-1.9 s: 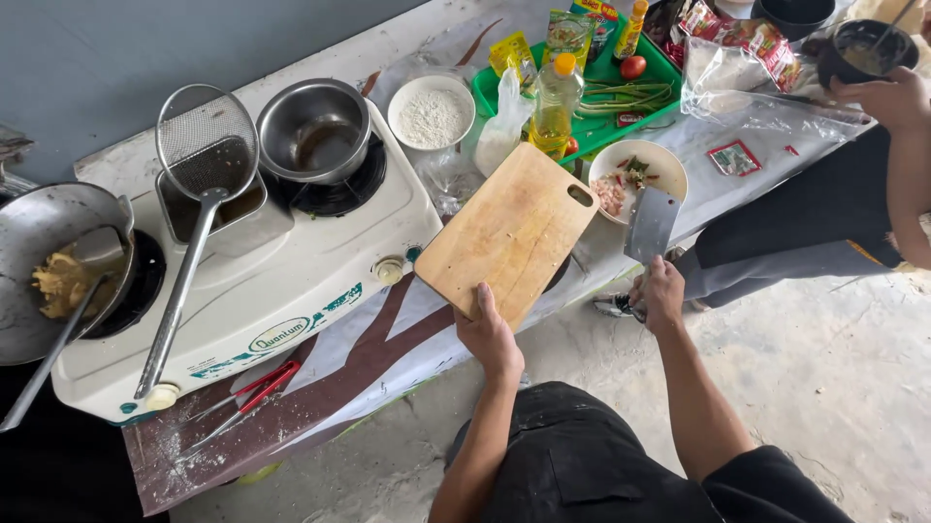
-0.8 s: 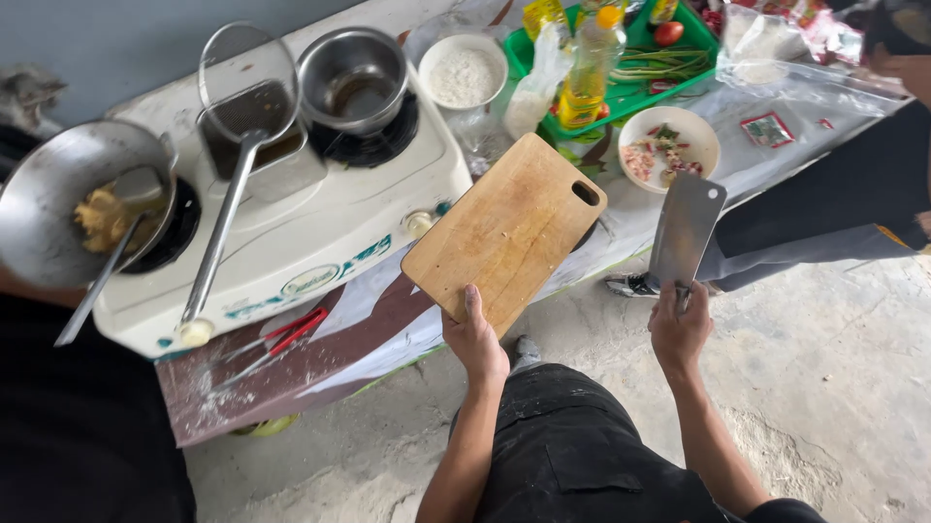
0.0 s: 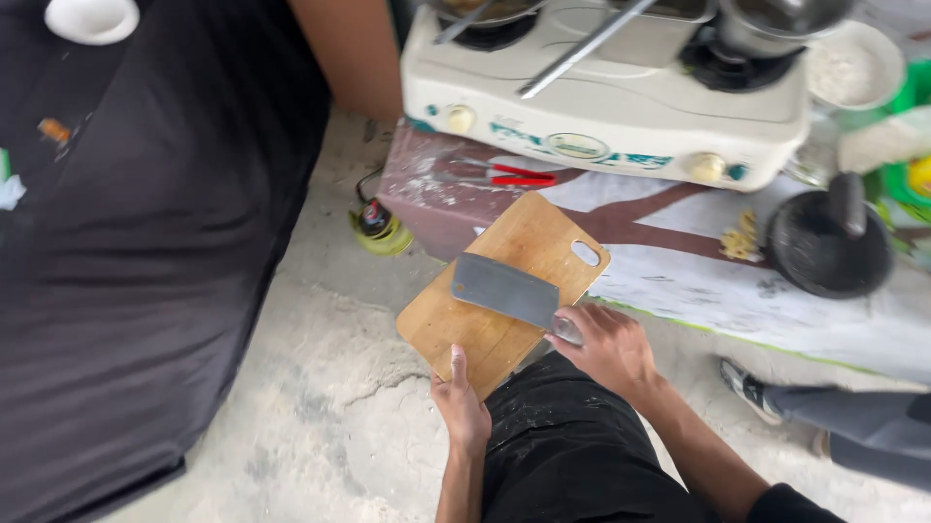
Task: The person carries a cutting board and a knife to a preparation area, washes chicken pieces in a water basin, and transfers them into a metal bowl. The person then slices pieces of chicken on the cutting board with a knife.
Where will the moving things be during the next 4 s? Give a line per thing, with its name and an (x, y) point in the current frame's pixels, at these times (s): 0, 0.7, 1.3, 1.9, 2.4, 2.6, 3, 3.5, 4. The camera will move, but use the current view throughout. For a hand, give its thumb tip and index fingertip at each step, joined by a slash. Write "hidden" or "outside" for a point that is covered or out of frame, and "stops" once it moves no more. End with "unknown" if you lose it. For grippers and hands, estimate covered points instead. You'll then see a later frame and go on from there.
wooden cutting board: (502, 295) (304, 282) (257, 232) (253, 226) (248, 228) (247, 226) (252, 224) stops
steel cleaver: (518, 298) (316, 283) (268, 236) (263, 229) (260, 231) (259, 230) (263, 227) stops
cream stove knob: (460, 118) (451, 115) (455, 120) (393, 91) stops
long metal spatula: (465, 20) (465, 20) (465, 20) (465, 20) outside outside (485, 1) (486, 28) (482, 5)
left hand: (456, 349)/(457, 335) (280, 349)/(287, 338) (223, 291)/(236, 285) (207, 281)/(225, 276) (204, 281)/(220, 277) (203, 279)/(218, 274) (205, 276)/(220, 270) stops
right hand: (552, 337)/(564, 313) (437, 134)/(460, 115) (450, 127)/(449, 116) (469, 15)/(427, 38) (475, 28)/(475, 53) (486, 25)/(486, 57) (470, 21)/(481, 54) (466, 74)/(486, 89) (474, 29)/(495, 49)

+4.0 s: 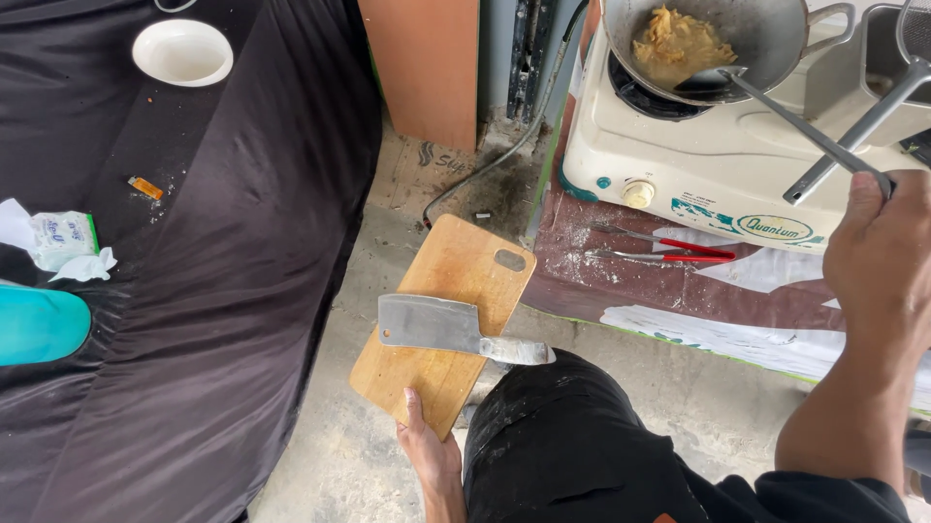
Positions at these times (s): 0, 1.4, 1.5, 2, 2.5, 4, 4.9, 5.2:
wooden cutting board: (442, 325) (445, 331) (445, 335) (435, 344) (408, 378) outside outside outside
steel cleaver: (455, 328) (457, 334) (456, 338) (446, 347) (420, 380) outside outside outside
cream stove knob: (637, 193) (637, 193) (637, 193) (634, 199) (625, 215) hidden hidden hidden
long metal spatula: (793, 119) (740, 129) (740, 129) (740, 129) (740, 129) hidden hidden hidden
left hand: (408, 392)/(410, 378) (410, 402)/(408, 385) (407, 405)/(409, 391) (402, 415)/(401, 398) (376, 456)/(375, 434) outside outside outside
right hand: (866, 180)/(874, 197) (639, 221)/(662, 209) (629, 222)/(660, 203) (625, 206)/(648, 195) (532, 263)/(543, 258) outside outside outside

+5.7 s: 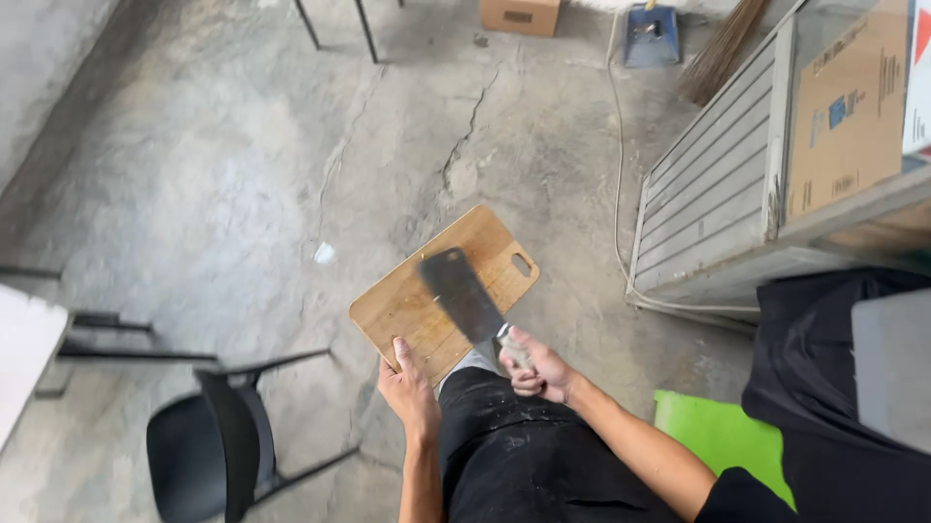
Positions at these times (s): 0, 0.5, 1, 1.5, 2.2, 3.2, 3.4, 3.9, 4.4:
wooden cutting board: (444, 293) (473, 102) outside outside outside outside outside outside outside
steel cleaver: (471, 308) (540, 84) outside outside outside outside outside outside outside
left hand: (398, 342)/(408, 333) (439, 63)/(443, 74) outside outside outside outside outside outside outside
right hand: (519, 326)/(515, 362) (559, 108)/(542, 135) outside/(630, 16) outside outside outside outside outside outside

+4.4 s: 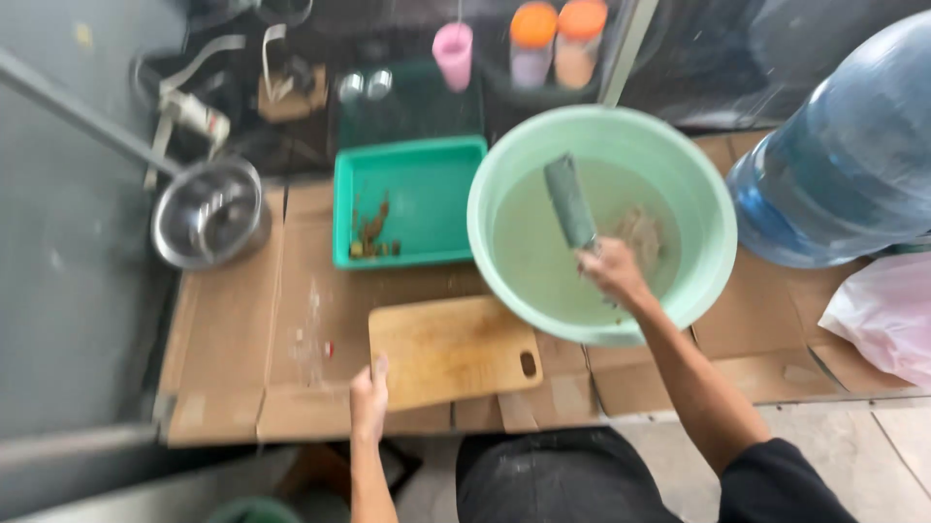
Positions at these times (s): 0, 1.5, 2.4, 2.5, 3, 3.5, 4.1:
steel cleaver: (577, 222) (552, 244) (564, 243) (565, 244) (571, 235) (564, 231) (571, 237)
left hand: (381, 359)/(388, 363) (552, 271)/(555, 273) (577, 267)/(568, 280) (576, 268)/(568, 280) (551, 243)/(542, 266) (549, 221)/(548, 223) (544, 221)/(541, 226)
right hand: (581, 245)/(582, 254) (567, 261)/(566, 265) (556, 236)/(556, 242) (565, 226)/(561, 234) (570, 228)/(564, 240) (569, 227)/(570, 245) (580, 226)/(578, 243)

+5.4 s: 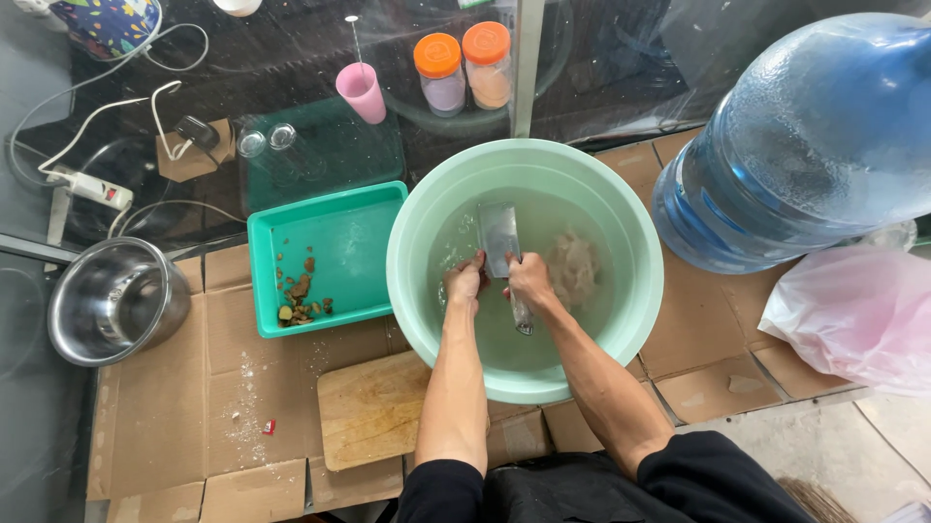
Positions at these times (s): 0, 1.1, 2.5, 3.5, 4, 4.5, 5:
steel cleaver: (505, 259) (510, 255) (607, 206) (592, 219) (579, 230) (553, 250) (514, 278)
small raw chicken strip: hidden hidden (542, 286) (542, 274) (504, 301) (406, 373) (410, 404)
left hand: (483, 249)/(486, 260) (492, 252)/(505, 264) (544, 290)/(544, 283) (535, 262)/(547, 246) (501, 301)/(496, 264) (374, 375)/(394, 348) (412, 400)/(405, 379)
right hand: (507, 251)/(507, 271) (499, 263)/(497, 269) (588, 221)/(598, 223) (581, 230)/(588, 226) (573, 239)/(582, 233) (559, 252)/(570, 257) (525, 285)/(532, 284)

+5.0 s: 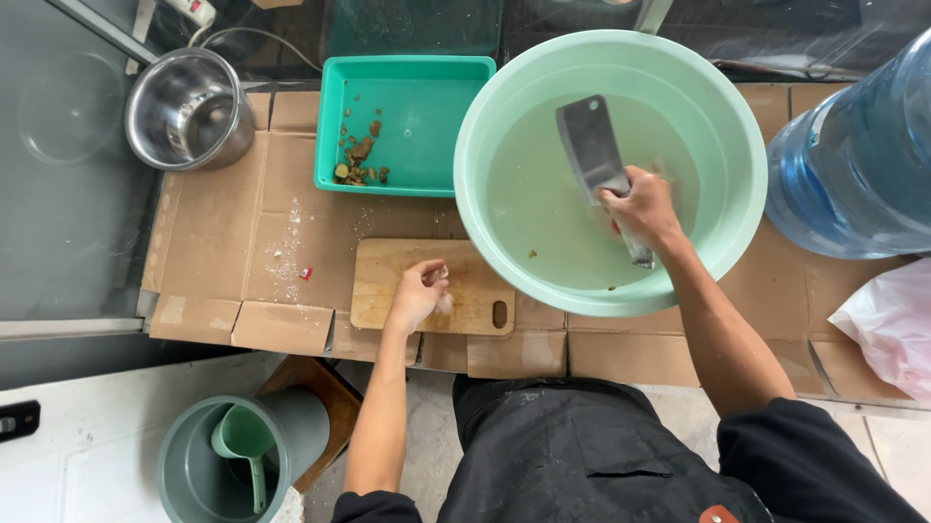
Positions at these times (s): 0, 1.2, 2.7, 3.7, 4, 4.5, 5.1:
steel cleaver: (599, 170) (586, 198) hidden hidden hidden hidden hidden
small raw chicken strip: (439, 289) (407, 282) stops
bunch of raw chicken pieces: (623, 212) (608, 209) (589, 200) (596, 182) (585, 183) (596, 187) (632, 170)
left hand: (445, 281)/(443, 261) (519, 203)/(516, 188) (574, 160)/(634, 161) (608, 158)/(652, 150) (601, 162)/(648, 151) (612, 155)/(649, 148) (633, 177)/(617, 119)
right hand: (600, 192)/(607, 193) (615, 237)/(613, 161) (597, 204)/(618, 152) (681, 178)/(672, 157) (686, 200)/(682, 192) (699, 174)/(686, 166) (741, 150)/(654, 133)

